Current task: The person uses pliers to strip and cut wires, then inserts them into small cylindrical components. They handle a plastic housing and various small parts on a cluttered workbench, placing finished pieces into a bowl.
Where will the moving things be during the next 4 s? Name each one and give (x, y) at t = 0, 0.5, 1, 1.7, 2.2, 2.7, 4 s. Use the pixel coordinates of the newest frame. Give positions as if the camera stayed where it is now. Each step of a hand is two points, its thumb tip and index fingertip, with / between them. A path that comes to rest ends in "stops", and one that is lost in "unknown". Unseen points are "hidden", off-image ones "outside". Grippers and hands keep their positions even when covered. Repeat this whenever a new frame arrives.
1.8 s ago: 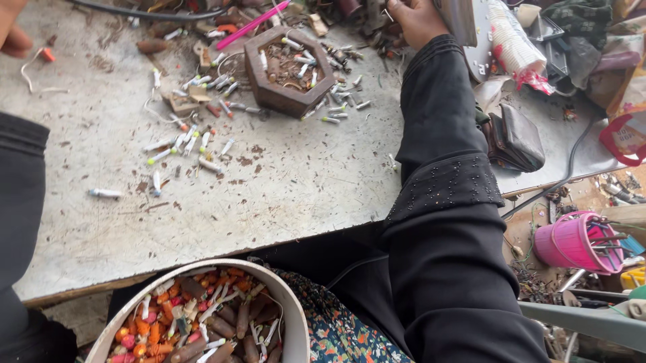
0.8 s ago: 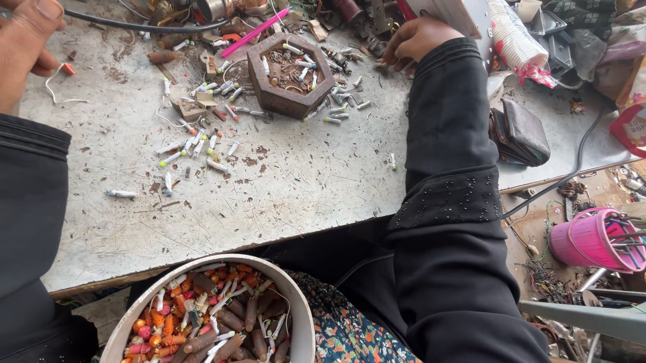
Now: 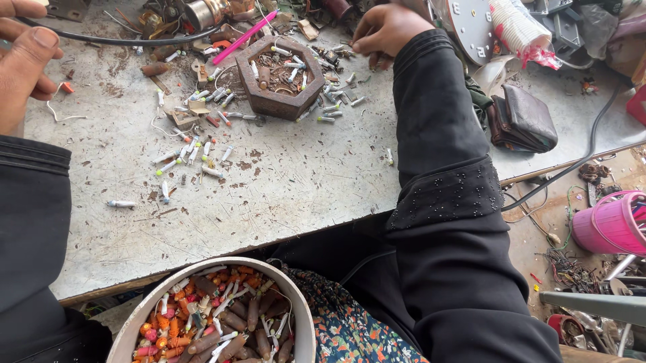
red and white booklet: (412, 16) (395, 24) stops
bunch of small white tubes: (193, 157) (193, 157) (193, 157) (193, 157) (193, 157) (193, 157) (200, 177)
left hand: (37, 56)/(37, 36) (44, 48)/(38, 34) (38, 53)/(38, 34) (49, 40)/(40, 26) (56, 46)/(48, 35) (152, 139)/(156, 125) (162, 196)/(151, 167)
right hand: (359, 49)/(362, 45) (349, 49)/(335, 51) (343, 68)/(343, 58) (257, 87)/(250, 54) (258, 81)/(248, 68) (275, 77)/(262, 66) (223, 176)/(205, 171)

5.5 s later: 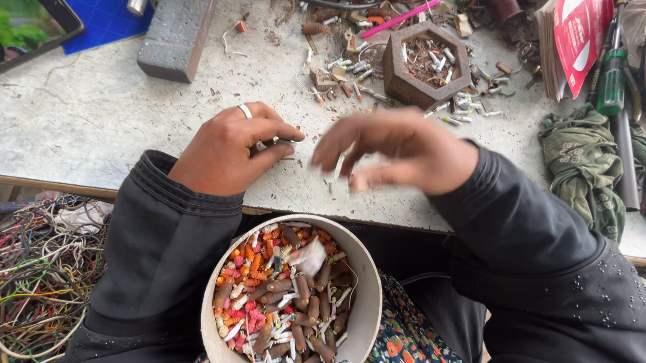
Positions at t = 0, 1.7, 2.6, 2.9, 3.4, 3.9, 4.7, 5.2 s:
bunch of small white tubes: (275, 142) hidden (275, 311) hidden hidden hidden hidden hidden
small beige plastic housing: (323, 79) (323, 79) (323, 79) (323, 79) (323, 79) (344, 108) (340, 121) (335, 121)
left hand: (289, 150)/(298, 137) (272, 150)/(286, 144) (279, 293)/(304, 277) (297, 151)/(312, 138) (326, 87)/(326, 74) (314, 82)/(312, 71) (305, 91)/(305, 82) (308, 54)/(309, 45)

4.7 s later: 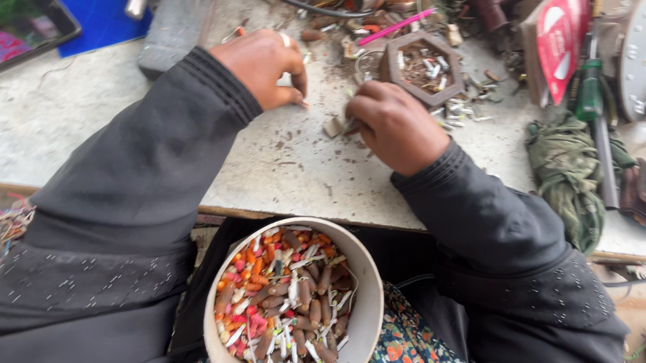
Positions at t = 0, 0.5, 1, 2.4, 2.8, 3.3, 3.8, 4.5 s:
left hand: (298, 96)/(299, 87) (301, 59)/(303, 50) (304, 64)/(315, 54) (345, 81)/(363, 75) (343, 85)/(360, 80) (343, 89)/(346, 77) (317, 210)/(346, 207) (354, 189)/(392, 141)
right hand: (356, 122)/(350, 112) (359, 119)/(354, 111) (351, 234)/(331, 226) (377, 113)/(370, 102) (379, 130)/(366, 105) (381, 121)/(370, 102) (370, 129)/(369, 115) (390, 173)/(388, 165)

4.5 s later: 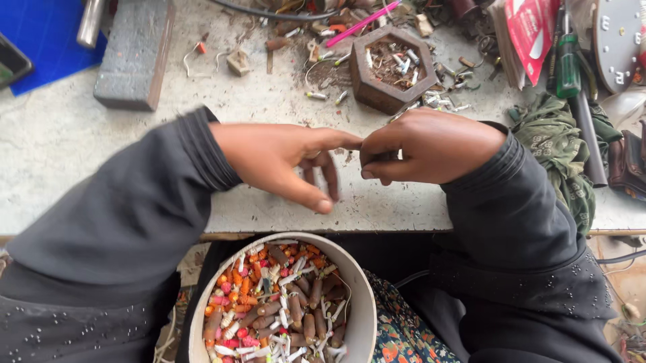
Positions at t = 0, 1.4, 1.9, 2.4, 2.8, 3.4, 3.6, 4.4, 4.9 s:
brown cylindrical component: (278, 43) hidden (330, 89) hidden hidden hidden hidden hidden hidden
left hand: (332, 198)/(369, 143) (268, 39)/(273, 39) (286, 37)/(317, 18) (279, 43)/(301, 18) (285, 51)/(296, 34) (304, 84)/(318, 56) (280, 66)/(307, 45) (287, 72)/(288, 63) (303, 205)/(321, 204)
right hand: (370, 176)/(368, 167) (344, 87)/(331, 78) (345, 84)/(328, 61) (344, 83)/(316, 63) (333, 90)/(325, 78) (337, 111)/(314, 89) (339, 111)/(306, 87) (321, 116)/(311, 104) (337, 120)/(335, 101)

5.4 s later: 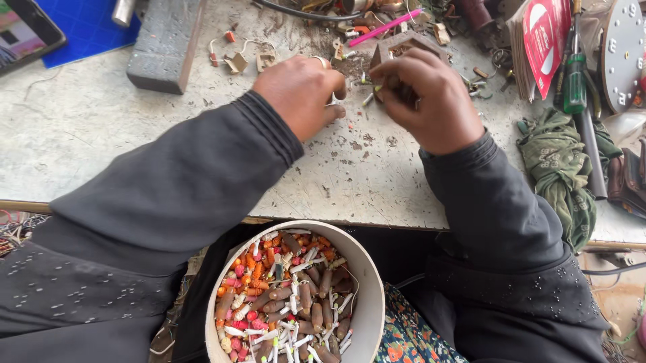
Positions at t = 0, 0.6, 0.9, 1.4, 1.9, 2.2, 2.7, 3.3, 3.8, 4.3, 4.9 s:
left hand: (343, 111)/(334, 95) (322, 299)/(341, 293) (298, 152)/(316, 136) (277, 5)/outside (333, 69)/(341, 57) (360, 90)/(360, 69) (352, 121)/(357, 116) (346, 53)/(354, 24) (345, 71)/(357, 42) (347, 72)/(358, 48) (364, 74)/(375, 39)
right hand: (383, 94)/(375, 73) (367, 116)/(367, 111) (372, 107)/(371, 102) (382, 115)/(377, 110) (339, 294)/(301, 263) (408, 110)/(399, 94) (453, 42)/(447, 36) (453, 50)/(453, 39) (424, 57)/(412, 46) (410, 65)/(396, 50) (416, 51)/(424, 43)

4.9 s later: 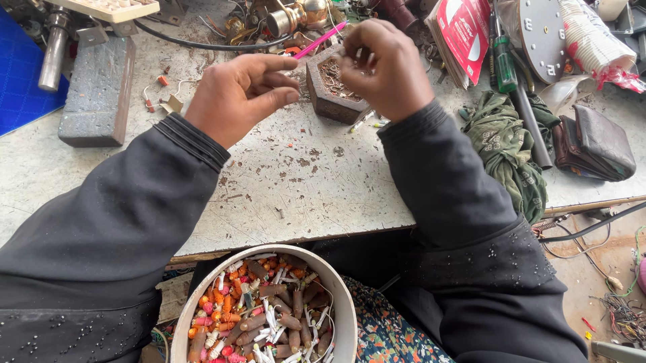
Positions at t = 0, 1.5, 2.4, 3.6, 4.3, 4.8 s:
hexagonal wooden dish: (337, 87) (337, 87) (337, 87) (337, 87) (337, 87) (340, 74)
left hand: (293, 97)/(296, 63) (290, 99)/(299, 88) (251, 295)/(280, 297) (257, 99)/(258, 84) (288, 165)/(304, 151) (234, 45)/(235, 25)
right hand: (340, 67)/(345, 59) (325, 82)/(326, 70) (364, 89)/(372, 79) (358, 87)/(360, 76) (361, 76)/(367, 62) (323, 116)/(342, 25)

